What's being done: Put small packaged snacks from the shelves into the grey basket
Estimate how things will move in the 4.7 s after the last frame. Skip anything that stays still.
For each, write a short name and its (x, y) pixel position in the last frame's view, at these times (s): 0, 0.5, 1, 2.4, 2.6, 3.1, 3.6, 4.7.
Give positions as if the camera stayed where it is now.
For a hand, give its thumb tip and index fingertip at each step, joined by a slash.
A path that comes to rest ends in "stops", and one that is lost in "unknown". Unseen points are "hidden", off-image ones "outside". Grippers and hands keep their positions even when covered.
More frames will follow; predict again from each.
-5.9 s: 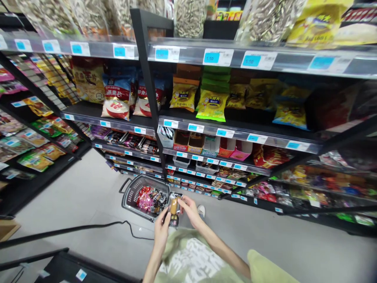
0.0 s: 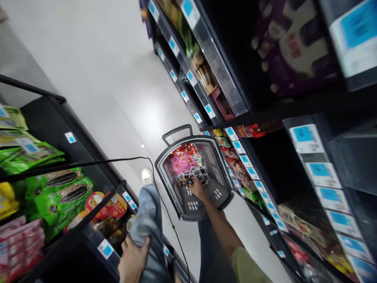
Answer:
black and brown snack packet: (188, 184) (165, 272) hidden hidden hidden hidden hidden hidden
black and brown snack packet: (191, 181) (180, 262) hidden hidden hidden hidden hidden hidden
left hand: (145, 232)/(130, 235) outside unknown
right hand: (190, 187)/(189, 180) (167, 267)/(169, 262) unknown

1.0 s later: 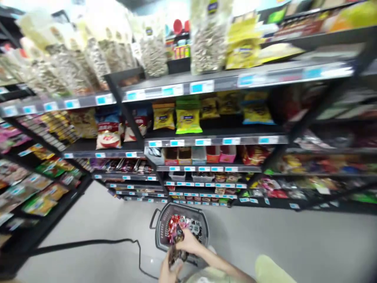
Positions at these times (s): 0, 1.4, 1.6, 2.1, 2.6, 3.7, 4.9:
black and brown snack packet: (174, 255) (228, 227) (238, 225) (241, 233) (226, 229) (205, 251) (199, 240)
black and brown snack packet: (179, 236) (245, 215) (241, 215) (242, 218) (237, 215) hidden hidden
left hand: (182, 259)/(176, 244) (233, 227)/(230, 218) (237, 237)/(246, 228) (236, 230)/(235, 225) (225, 222)/(221, 218) (204, 242)/(198, 240) (193, 232)/(200, 229)
right hand: (176, 245)/(176, 240) (245, 211)/(242, 210) (243, 212)/(237, 215) (240, 216)/(236, 215) (238, 220)/(232, 214) (203, 183)/(202, 182) (215, 245)/(210, 247)

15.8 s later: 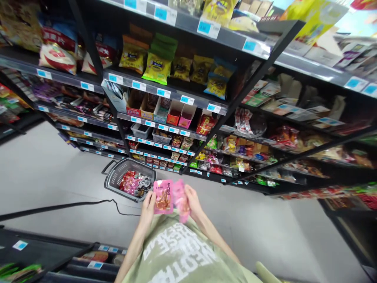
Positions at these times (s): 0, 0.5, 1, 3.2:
pink snack pouch: (163, 197) (162, 200) (168, 196) (190, 121)
pink snack pouch: (181, 200) (168, 207) (174, 199) (210, 155)
left hand: (157, 193)/(157, 199) (166, 199)/(160, 191) (162, 192)/(161, 192) (188, 122)/(191, 120)
right hand: (182, 188)/(181, 192) (168, 188)/(169, 192) (170, 189)/(166, 189) (213, 152)/(210, 155)

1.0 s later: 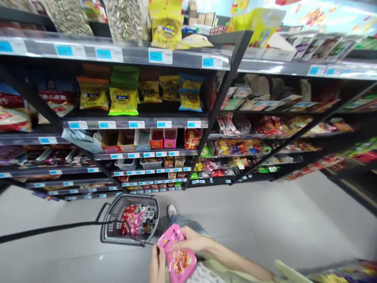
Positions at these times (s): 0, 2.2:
pink snack pouch: (176, 250) (176, 142)
pink snack pouch: (182, 259) (207, 175)
left hand: (166, 250)/(166, 246) (174, 145)/(177, 141)
right hand: (174, 248)/(169, 245) (209, 171)/(207, 174)

